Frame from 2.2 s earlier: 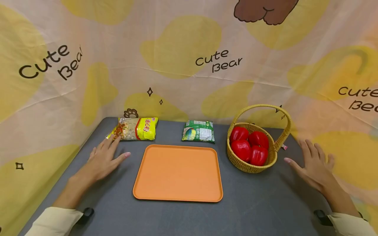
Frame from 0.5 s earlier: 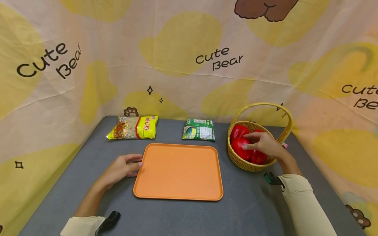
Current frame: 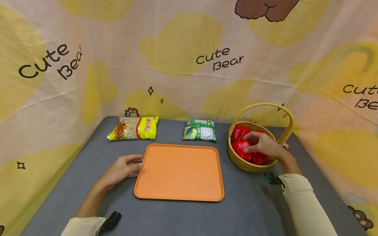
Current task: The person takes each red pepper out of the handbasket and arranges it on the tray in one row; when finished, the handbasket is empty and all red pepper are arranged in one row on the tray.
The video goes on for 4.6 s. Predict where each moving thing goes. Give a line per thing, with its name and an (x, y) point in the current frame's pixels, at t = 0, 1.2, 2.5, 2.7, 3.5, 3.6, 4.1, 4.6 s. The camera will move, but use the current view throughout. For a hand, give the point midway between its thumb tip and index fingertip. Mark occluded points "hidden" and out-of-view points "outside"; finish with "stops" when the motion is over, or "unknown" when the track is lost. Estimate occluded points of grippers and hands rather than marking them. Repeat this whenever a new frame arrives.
red bell pepper: (242, 149) (247, 146) (199, 150) (191, 150) (166, 149) (164, 150) (154, 150) (153, 150)
right hand: (241, 145) (246, 140) (197, 150) (189, 150) (164, 149) (161, 149) (152, 149) (151, 150)

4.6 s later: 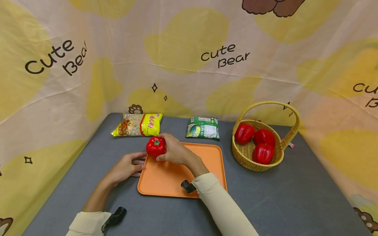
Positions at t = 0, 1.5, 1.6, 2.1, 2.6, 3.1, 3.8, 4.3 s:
right hand: (154, 148) (154, 145) (155, 144) (169, 141) (198, 138) (234, 136) (261, 137) (259, 144)

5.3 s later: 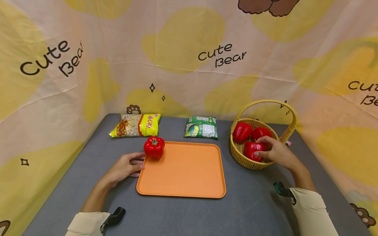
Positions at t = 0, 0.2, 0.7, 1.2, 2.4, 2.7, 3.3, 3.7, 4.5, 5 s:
red bell pepper: (254, 151) (254, 151) (255, 146) (250, 143) (199, 145) (191, 144) (177, 145) (176, 146) stops
right hand: (254, 148) (253, 147) (255, 140) (248, 138) (197, 145) (189, 143) (174, 145) (173, 146) stops

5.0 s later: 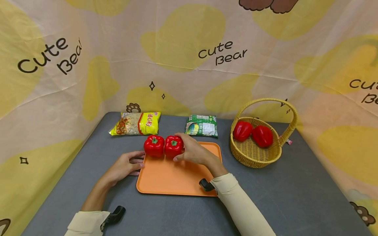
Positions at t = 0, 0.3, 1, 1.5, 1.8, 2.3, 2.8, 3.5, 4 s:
right hand: (171, 147) (172, 145) (196, 142) (226, 138) (239, 131) (245, 120) (245, 120) (243, 126) (240, 130)

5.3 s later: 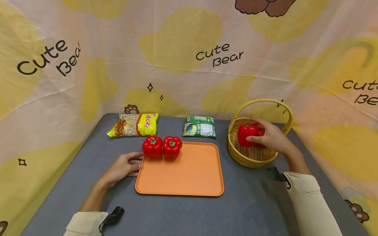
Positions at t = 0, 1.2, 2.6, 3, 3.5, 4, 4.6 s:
red bell pepper: (247, 136) (219, 143) (192, 149) stops
right hand: (246, 129) (218, 140) (191, 148) (189, 148) (190, 148) (196, 147) (223, 138)

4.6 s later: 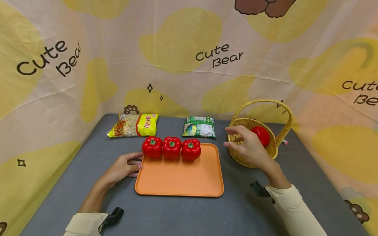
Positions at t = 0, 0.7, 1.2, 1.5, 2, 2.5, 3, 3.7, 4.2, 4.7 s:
red bell pepper: (260, 136) (260, 136) (260, 136) (260, 136) (256, 138) (256, 138) (255, 137) (254, 135) (250, 139) (236, 140)
right hand: (223, 138) (245, 118) (249, 116) (248, 120) (248, 125) (248, 129) (249, 128) (250, 127) (249, 134) (236, 139)

